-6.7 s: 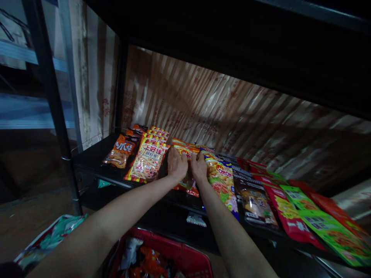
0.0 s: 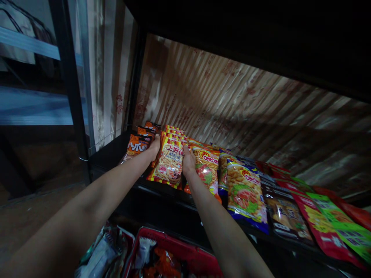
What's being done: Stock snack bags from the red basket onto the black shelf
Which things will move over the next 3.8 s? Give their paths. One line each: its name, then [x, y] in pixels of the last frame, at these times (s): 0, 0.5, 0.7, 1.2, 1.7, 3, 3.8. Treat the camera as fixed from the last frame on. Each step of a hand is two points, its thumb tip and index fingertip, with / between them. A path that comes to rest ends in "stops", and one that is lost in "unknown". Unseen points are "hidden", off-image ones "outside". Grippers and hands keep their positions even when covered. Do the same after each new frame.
right hand: [185, 147]/[182, 146] [188, 146]/[182, 149] [188, 146]/[182, 148] [188, 151]/[192, 150] [180, 159]/[187, 150] [142, 145]/[145, 140] [145, 144]/[157, 142]

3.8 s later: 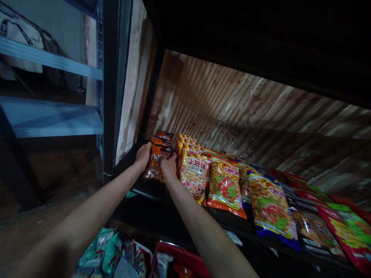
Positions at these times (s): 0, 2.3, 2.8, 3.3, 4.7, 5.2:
right hand: [163, 156]/[174, 153] [172, 154]/[171, 154] unknown

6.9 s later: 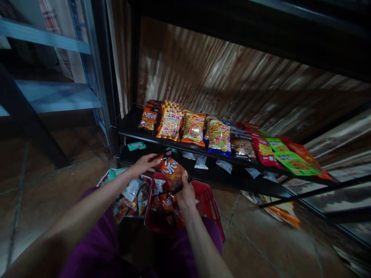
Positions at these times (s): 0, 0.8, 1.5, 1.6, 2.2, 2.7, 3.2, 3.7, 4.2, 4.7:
orange and black snack bag: [172, 171] [165, 182] [174, 176] [176, 176] [172, 179] [164, 175] [169, 175] [171, 174] [164, 155] [165, 157]
left hand: [160, 158]/[160, 155] [168, 156]/[166, 156] [174, 174]/[172, 166] [176, 180]/[175, 167] [172, 189]/[172, 172] [163, 180]/[163, 174] [163, 183]/[165, 173] [168, 170]/[169, 169] [165, 152]/[162, 151] [164, 151]/[166, 152]
right hand: [182, 172]/[181, 172] [181, 167]/[181, 161] [191, 161]/[190, 164] [191, 162]/[191, 164] [183, 159]/[182, 162] [182, 161]/[183, 164] [182, 156]/[184, 160] [185, 154]/[184, 157] [168, 177]/[169, 179] [165, 177]/[169, 177]

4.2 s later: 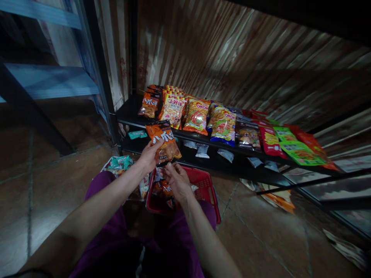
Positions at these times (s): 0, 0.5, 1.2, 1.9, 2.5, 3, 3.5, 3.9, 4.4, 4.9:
orange and black snack bag: [164, 144] [166, 145] [173, 148] [169, 149] [166, 148] [166, 149] [170, 149] [169, 147] [167, 154] [165, 156]
left hand: [165, 140]/[163, 139] [164, 139]/[166, 141] [167, 157]/[165, 146] [162, 159]/[161, 149] [162, 157]/[159, 147] [162, 158]/[159, 147] [167, 148]/[164, 141] [166, 139]/[166, 139] [163, 140]/[166, 143] [162, 136]/[159, 137]
right hand: [168, 165]/[169, 167] [165, 165]/[169, 166] [167, 165]/[169, 167] [175, 166]/[178, 165] [177, 168]/[178, 165] [176, 164]/[175, 160] [174, 169]/[173, 161] [165, 176]/[166, 164] [176, 165]/[177, 163] [174, 170]/[175, 166]

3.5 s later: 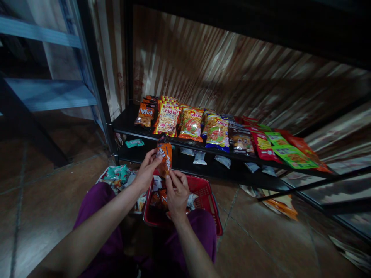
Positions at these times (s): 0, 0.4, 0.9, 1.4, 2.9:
orange and black snack bag: [165, 157] [163, 156] [162, 163] [161, 164] [164, 164]
left hand: [162, 156]/[159, 149] [161, 148]/[161, 147] [157, 149]/[161, 151] [157, 145]/[154, 146] [161, 162]/[160, 161]
right hand: [169, 178]/[168, 169] [161, 185]/[162, 173] [172, 173]/[173, 171] [169, 178]/[171, 174] [180, 154]/[175, 156]

